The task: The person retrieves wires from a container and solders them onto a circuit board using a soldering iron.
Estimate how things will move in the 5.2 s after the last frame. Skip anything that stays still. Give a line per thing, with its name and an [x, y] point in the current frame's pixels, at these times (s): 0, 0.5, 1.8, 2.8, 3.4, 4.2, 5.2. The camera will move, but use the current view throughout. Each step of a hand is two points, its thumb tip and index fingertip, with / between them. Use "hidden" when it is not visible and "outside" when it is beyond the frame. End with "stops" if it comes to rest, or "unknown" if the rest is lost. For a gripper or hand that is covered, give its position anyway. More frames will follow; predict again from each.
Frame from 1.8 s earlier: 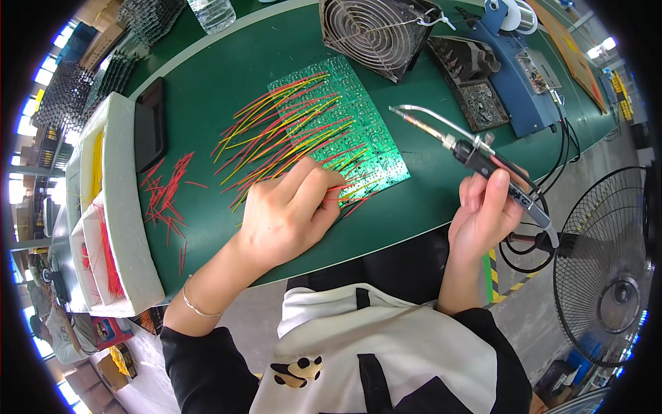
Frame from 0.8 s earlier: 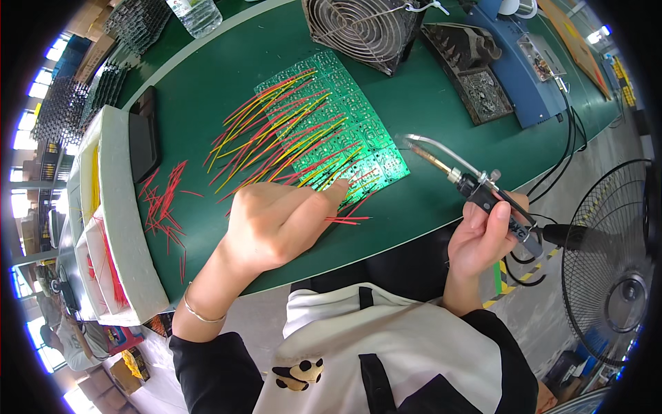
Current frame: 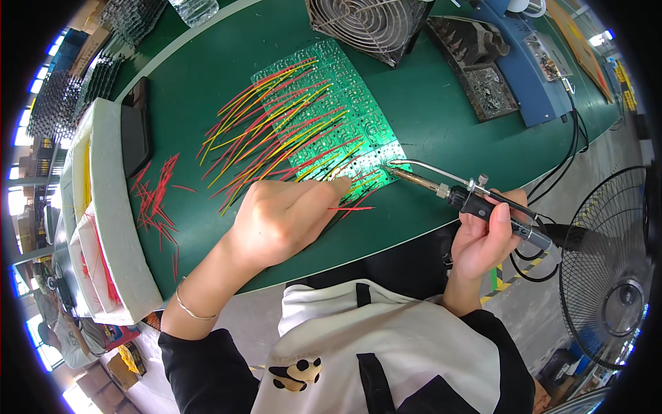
soldering iron with solder feed tube: [471, 203] hidden [485, 199] [490, 172] [485, 167] [478, 177] [490, 178]
green circuit board with attached wires: [329, 116] [329, 116] [329, 116] [329, 116] [329, 116] [329, 116] [339, 137]
small bunch of short red wires: [351, 208] [350, 207] [353, 205] [217, 240] hidden hidden hidden
short red wire: hidden hidden hidden hidden hidden [167, 166] [324, 76]
left hand: [330, 199]/[342, 187] [327, 195]/[341, 184] [329, 196]/[338, 185] [218, 246]/[205, 225] [86, 241]/[91, 238] [166, 173]/[160, 171] [306, 82]/[307, 74]

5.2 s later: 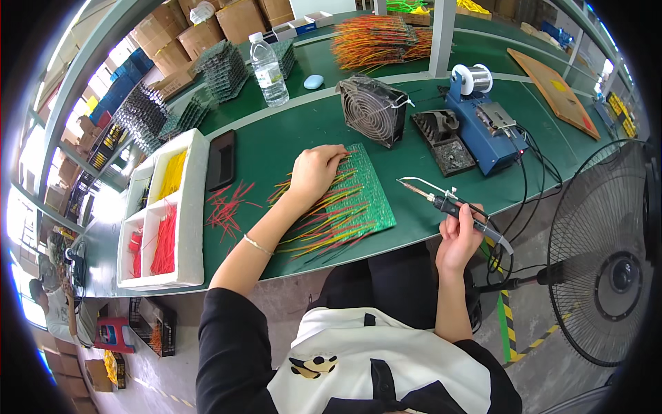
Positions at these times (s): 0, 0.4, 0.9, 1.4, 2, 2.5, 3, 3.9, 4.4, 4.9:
soldering iron with solder feed tube: [449, 206] [437, 186] [422, 198] [415, 197] [413, 197] [415, 196] [435, 197] [431, 220] [423, 221] [420, 221]
green circuit board with attached wires: [356, 189] [353, 213] stops
short red wire: [350, 153] [356, 173] [355, 179] [358, 176] [357, 177] [357, 178] [356, 177] stops
left hand: [339, 156]/[340, 152] [342, 182]/[349, 174] [341, 189]/[348, 182] [341, 190]/[348, 179] [341, 189]/[349, 180] [342, 189]/[348, 180] [341, 188]/[349, 179] [348, 205]/[358, 196] [344, 206]/[354, 197] [343, 208]/[353, 198]
right hand: [467, 206]/[461, 209] [455, 186]/[449, 190] [438, 198]/[436, 198] [429, 195]/[428, 198] [427, 194]/[429, 197] [428, 195]/[428, 195] [453, 197]/[446, 200] [447, 218]/[446, 223] [440, 220]/[439, 221] [437, 220]/[435, 221]

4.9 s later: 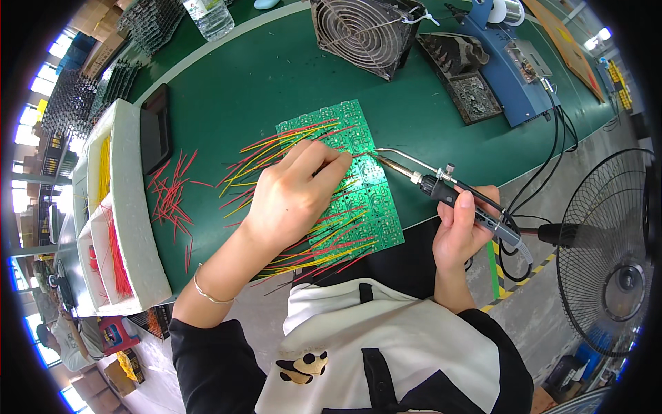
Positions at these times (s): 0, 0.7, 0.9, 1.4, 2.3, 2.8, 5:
soldering iron with solder feed tube: [441, 191] [442, 192] [442, 191] [441, 189] [478, 191] [462, 186] [458, 175]
green circuit board with attached wires: [345, 180] [345, 180] [345, 180] [345, 180] [345, 180] [342, 165] [338, 164]
short red wire: [359, 155] [360, 155] [360, 156] [359, 156] [346, 140] stops
short red wire: hidden hidden hidden hidden [317, 171] [357, 161] [369, 163]
left hand: [328, 172]/[342, 160] [327, 174]/[342, 162] [331, 169]/[345, 159] [332, 170]/[345, 159] [298, 196]/[316, 181] [339, 174]/[348, 166] [347, 176]/[354, 171]
right hand: [465, 194]/[460, 192] [467, 194]/[462, 195] [468, 193]/[462, 196] [467, 192]/[463, 196] [506, 198]/[492, 198] [490, 190]/[480, 190] [482, 159]/[481, 174]

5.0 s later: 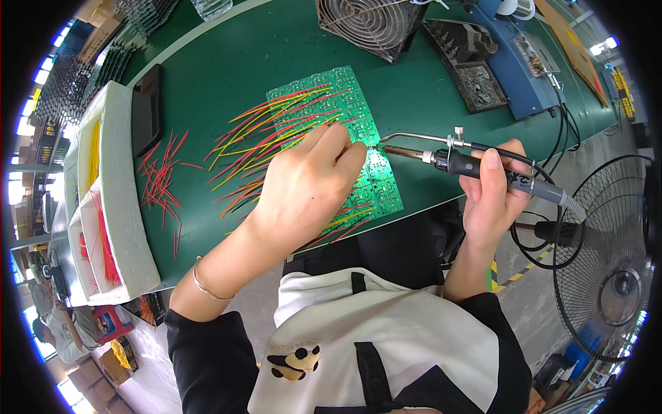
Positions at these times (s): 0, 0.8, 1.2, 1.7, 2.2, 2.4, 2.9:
soldering iron with solder feed tube: [462, 164] [489, 120] [468, 110] [469, 110] [472, 121] [482, 143] [452, 160]
green circuit board with attached wires: [336, 147] [337, 145] [319, 114] stops
short red wire: [369, 147] [337, 114] stops
short red wire: hidden hidden hidden [181, 141] [348, 137] [354, 137] [357, 140]
left hand: [344, 160]/[352, 154] [361, 234]/[345, 167] [333, 190]/[295, 125] [181, 161]/[177, 161] [335, 145]/[338, 138] [334, 145]/[334, 140] [328, 149]/[334, 144]
right hand: [489, 149]/[486, 165] [517, 128]/[495, 118] [500, 113]/[472, 102] [496, 114]/[477, 103] [464, 129]/[473, 103] [505, 148]/[487, 137] [479, 158]/[464, 151]

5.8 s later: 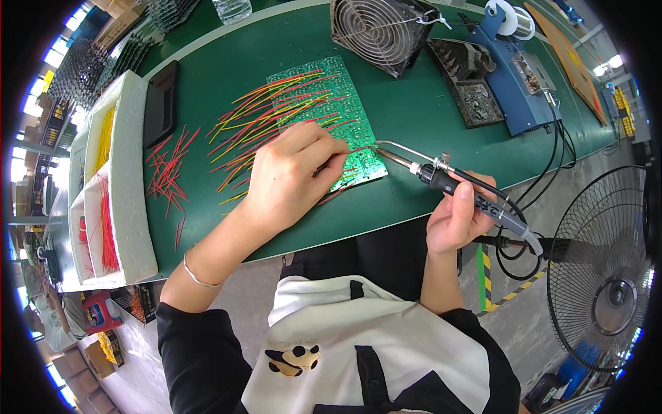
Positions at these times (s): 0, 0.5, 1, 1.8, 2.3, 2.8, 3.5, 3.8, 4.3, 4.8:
soldering iron with solder feed tube: [441, 180] [440, 178] [440, 179] [439, 179] [467, 167] [482, 137] [469, 150] [466, 156] [463, 152] [468, 149]
green circuit board with attached wires: [327, 122] [327, 122] [327, 122] [327, 122] [327, 122] [312, 118] [304, 110] stops
left hand: [337, 158]/[340, 153] [334, 156]/[340, 151] [335, 155]/[341, 151] [338, 157]/[339, 152] [335, 156]/[337, 153] [335, 182]/[320, 142] [177, 227]/[171, 230] [169, 235]/[167, 238] [168, 234]/[167, 234] [168, 230]/[166, 232]
right hand: [466, 188]/[460, 176] [464, 187]/[462, 174] [463, 188]/[462, 177] [464, 188]/[462, 176] [487, 178]/[484, 168] [518, 172]/[504, 142] [471, 161]/[488, 158] [455, 167]/[478, 160] [465, 166]/[483, 165] [474, 159]/[484, 163]

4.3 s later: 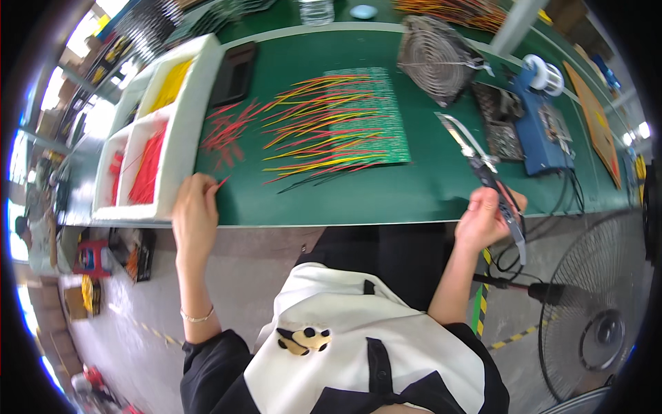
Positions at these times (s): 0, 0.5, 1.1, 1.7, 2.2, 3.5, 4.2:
soldering iron with solder feed tube: [486, 176] [491, 174] [484, 171] [478, 161] [473, 179] [464, 193] [463, 194]
short red wire: [221, 183] [224, 178] [225, 175] [226, 161] [297, 166] [400, 166] [399, 167]
left hand: [212, 185]/[211, 185] [213, 182]/[210, 183] [216, 179]/[214, 178] [221, 171]/[220, 166] [278, 171]/[281, 165] [385, 173]/[392, 163] [383, 174]/[390, 166]
right hand: [486, 187]/[501, 190] [494, 182]/[501, 188] [491, 179]/[494, 185] [491, 169]/[490, 178] [493, 184]/[492, 182] [491, 199]/[482, 195] [488, 199]/[480, 193]

